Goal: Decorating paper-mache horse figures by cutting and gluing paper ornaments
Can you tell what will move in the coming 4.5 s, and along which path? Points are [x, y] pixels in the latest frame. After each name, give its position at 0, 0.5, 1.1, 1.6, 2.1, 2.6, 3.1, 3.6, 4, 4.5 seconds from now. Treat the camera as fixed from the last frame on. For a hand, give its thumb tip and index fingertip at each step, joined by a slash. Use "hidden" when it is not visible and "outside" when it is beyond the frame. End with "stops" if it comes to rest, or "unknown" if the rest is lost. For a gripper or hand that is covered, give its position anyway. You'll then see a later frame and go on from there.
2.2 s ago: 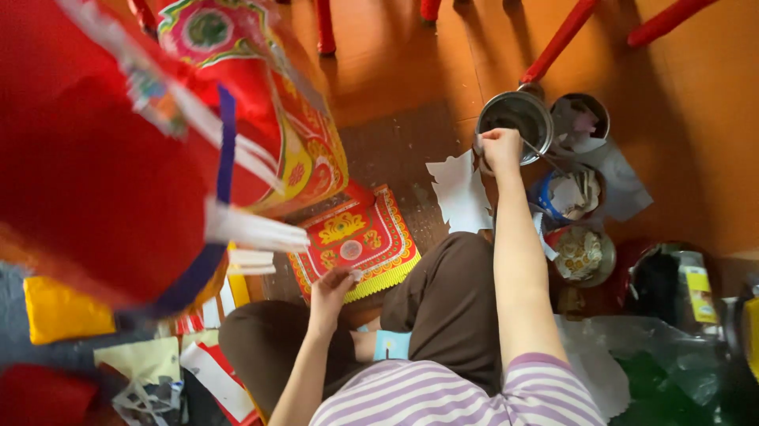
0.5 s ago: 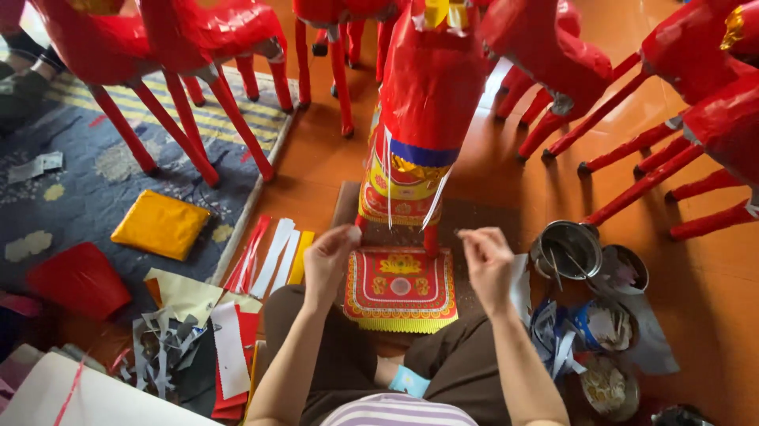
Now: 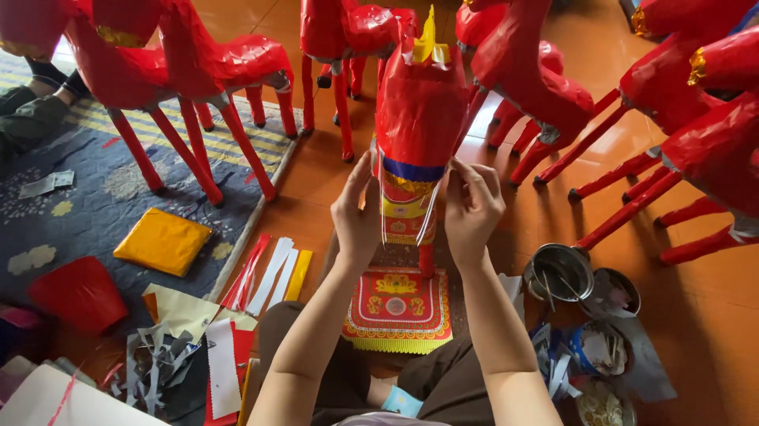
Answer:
left hand: [373, 180]/[365, 153] [377, 179]/[377, 151] [380, 174]/[381, 150] [344, 214]/[347, 208] [371, 301]/[372, 301] [329, 313]/[328, 319] [332, 306]/[333, 312] [330, 305]/[330, 310] [330, 303]/[328, 305] [328, 305]/[328, 304]
right hand: [453, 170]/[454, 158] [450, 165]/[452, 154] [450, 162]/[452, 158] [455, 247]/[459, 239] [546, 390]/[545, 385] [587, 350]/[580, 356] [594, 347]/[612, 333] [608, 345]/[603, 339] [599, 333]/[597, 331] [615, 347]/[608, 344]

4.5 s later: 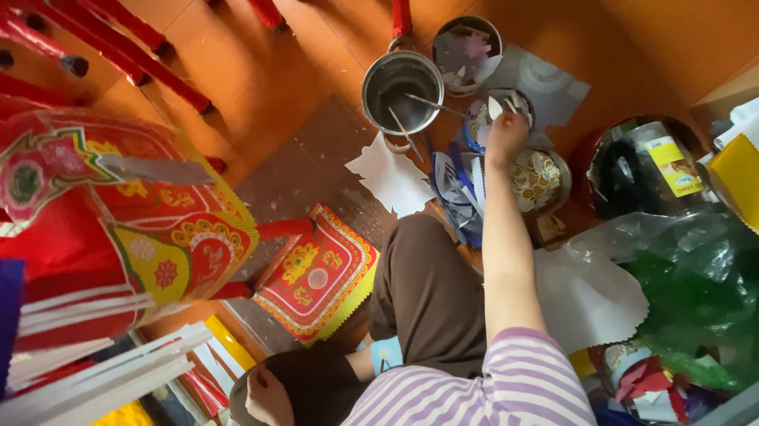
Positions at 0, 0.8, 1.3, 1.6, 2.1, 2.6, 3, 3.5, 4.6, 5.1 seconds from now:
black-and-white paper eye: [495, 108] [319, 262] [297, 266] [283, 276] [203, 240] [72, 180] [44, 157] [39, 170] [11, 181] [29, 185]
black-and-white paper eye: hidden hidden [214, 398] [258, 343] [424, 263] [406, 246] [212, 331] outside outside outside
left hand: [259, 368]/[259, 364] [241, 380]/[240, 373] [213, 403]/[209, 397] [205, 407]/[204, 400] outside outside outside outside outside outside
right hand: [505, 115]/[499, 117] [231, 388]/[221, 380] [220, 389]/[218, 387] [270, 339]/[263, 331] [423, 261]/[428, 262] [413, 244]/[416, 238] [232, 318]/[217, 315] outside outside outside

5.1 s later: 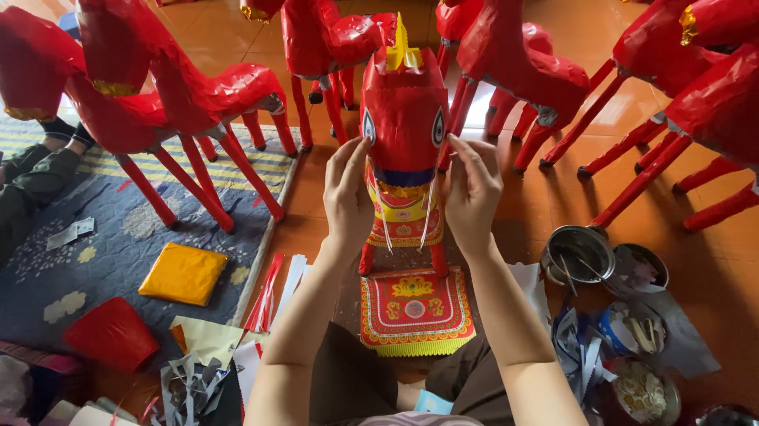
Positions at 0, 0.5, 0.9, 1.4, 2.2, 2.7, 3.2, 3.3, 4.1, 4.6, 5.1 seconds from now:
white fringed paper cutout: hidden hidden hidden hidden hidden hidden hidden hidden [677, 279] [505, 277] [433, 282]
left hand: [354, 166]/[366, 140] [356, 164]/[370, 143] [344, 233]/[345, 222] [433, 346]/[438, 340] outside [547, 425]/[532, 418] [550, 424]/[533, 415] [549, 423]/[533, 415] [543, 424]/[529, 417] [505, 302]/[511, 294] [431, 286]/[428, 284]
right hand: [456, 154]/[449, 134] [445, 160]/[437, 141] [497, 260]/[500, 256] [575, 398]/[572, 397] [619, 356]/[616, 352] [641, 305]/[635, 288] [661, 296]/[658, 297] [661, 288]/[653, 290] [681, 291]/[680, 295] [539, 283]/[535, 290] [470, 263]/[456, 260]

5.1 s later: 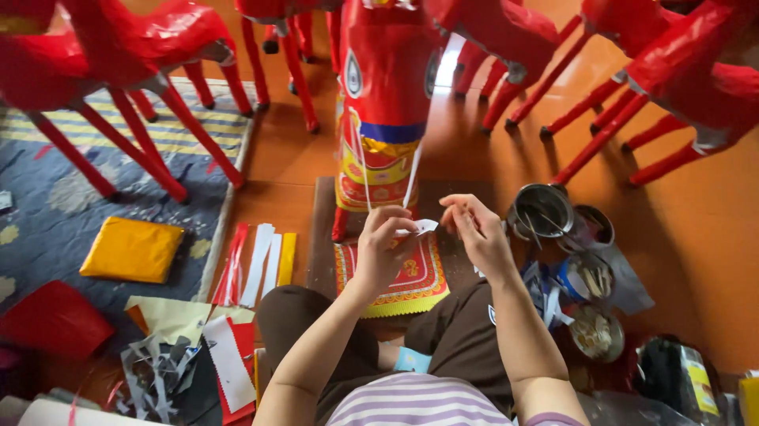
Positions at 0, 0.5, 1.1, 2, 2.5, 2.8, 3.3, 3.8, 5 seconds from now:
white fringed paper cutout: [420, 227] [415, 230] [412, 234] [414, 216] [409, 102] [401, 54] [399, 49] [394, 59] [394, 59]
left hand: [418, 232]/[415, 229] [417, 244]/[406, 235] [416, 220]/[407, 216] [407, 219]/[398, 197] [395, 115]/[379, 75] [389, 70]/[391, 39] [383, 65]/[386, 38] [370, 71]/[329, 19] [372, 95]/[336, 45]
right hand: [455, 207]/[441, 205] [416, 237]/[419, 231] [412, 215]/[410, 217] [420, 192]/[418, 191] [419, 111]/[433, 91] [412, 68]/[409, 39] [408, 67]/[409, 38] [445, 60]/[459, 15] [430, 89]/[462, 28]

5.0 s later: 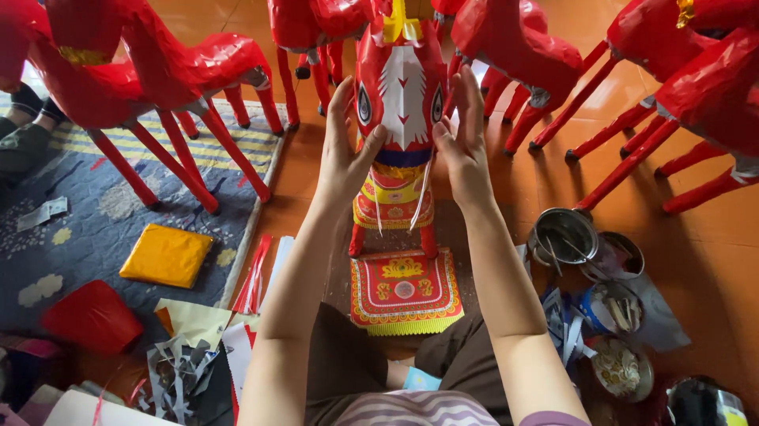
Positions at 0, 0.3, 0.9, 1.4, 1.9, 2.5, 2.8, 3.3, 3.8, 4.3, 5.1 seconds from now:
blue pen-shaped craft tool: hidden hidden hidden hidden hidden [580, 184] [514, 78] outside [432, 3] outside outside
left hand: [382, 128]/[350, 83] [361, 149]/[332, 108] [367, 297]/[370, 296] [390, 304]/[391, 298] [382, 297]/[380, 294] [357, 198]/[333, 161] [373, 183]/[342, 139] [375, 162]/[354, 122] [376, 161]/[357, 121] [382, 160]/[353, 120] [381, 162]/[350, 123]
right hand: [436, 124]/[466, 70] [475, 156]/[505, 124] [555, 336]/[558, 336] [536, 299]/[532, 291] [558, 296]/[560, 299] [557, 203]/[580, 178] [501, 80]/[491, 67] outside [418, 8]/[429, 7] outside [321, 8]/outside

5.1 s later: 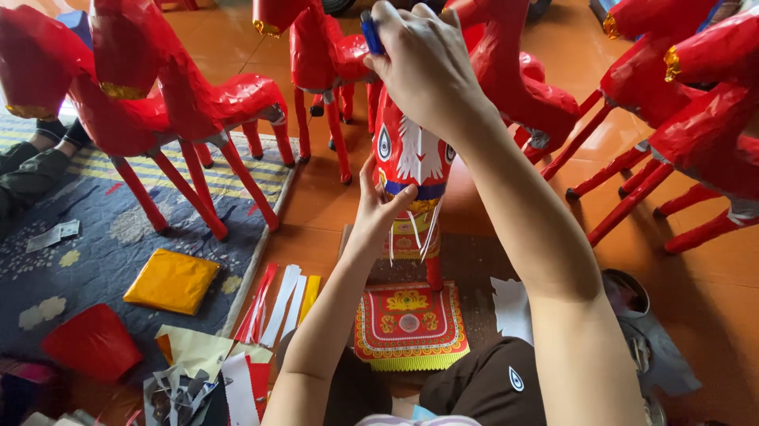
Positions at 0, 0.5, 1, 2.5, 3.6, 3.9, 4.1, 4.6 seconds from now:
blue pen-shaped craft tool: [371, 33] [369, 36] hidden [511, 323] [528, 307] stops
pink paper piece: [629, 297] [629, 297] [629, 297] [629, 297] [607, 287] [614, 286] [612, 286] [625, 285]
left hand: [412, 188]/[381, 153] [411, 187]/[379, 154] [411, 186]/[380, 151] [496, 354]/[498, 341] [559, 360]/[556, 360] stops

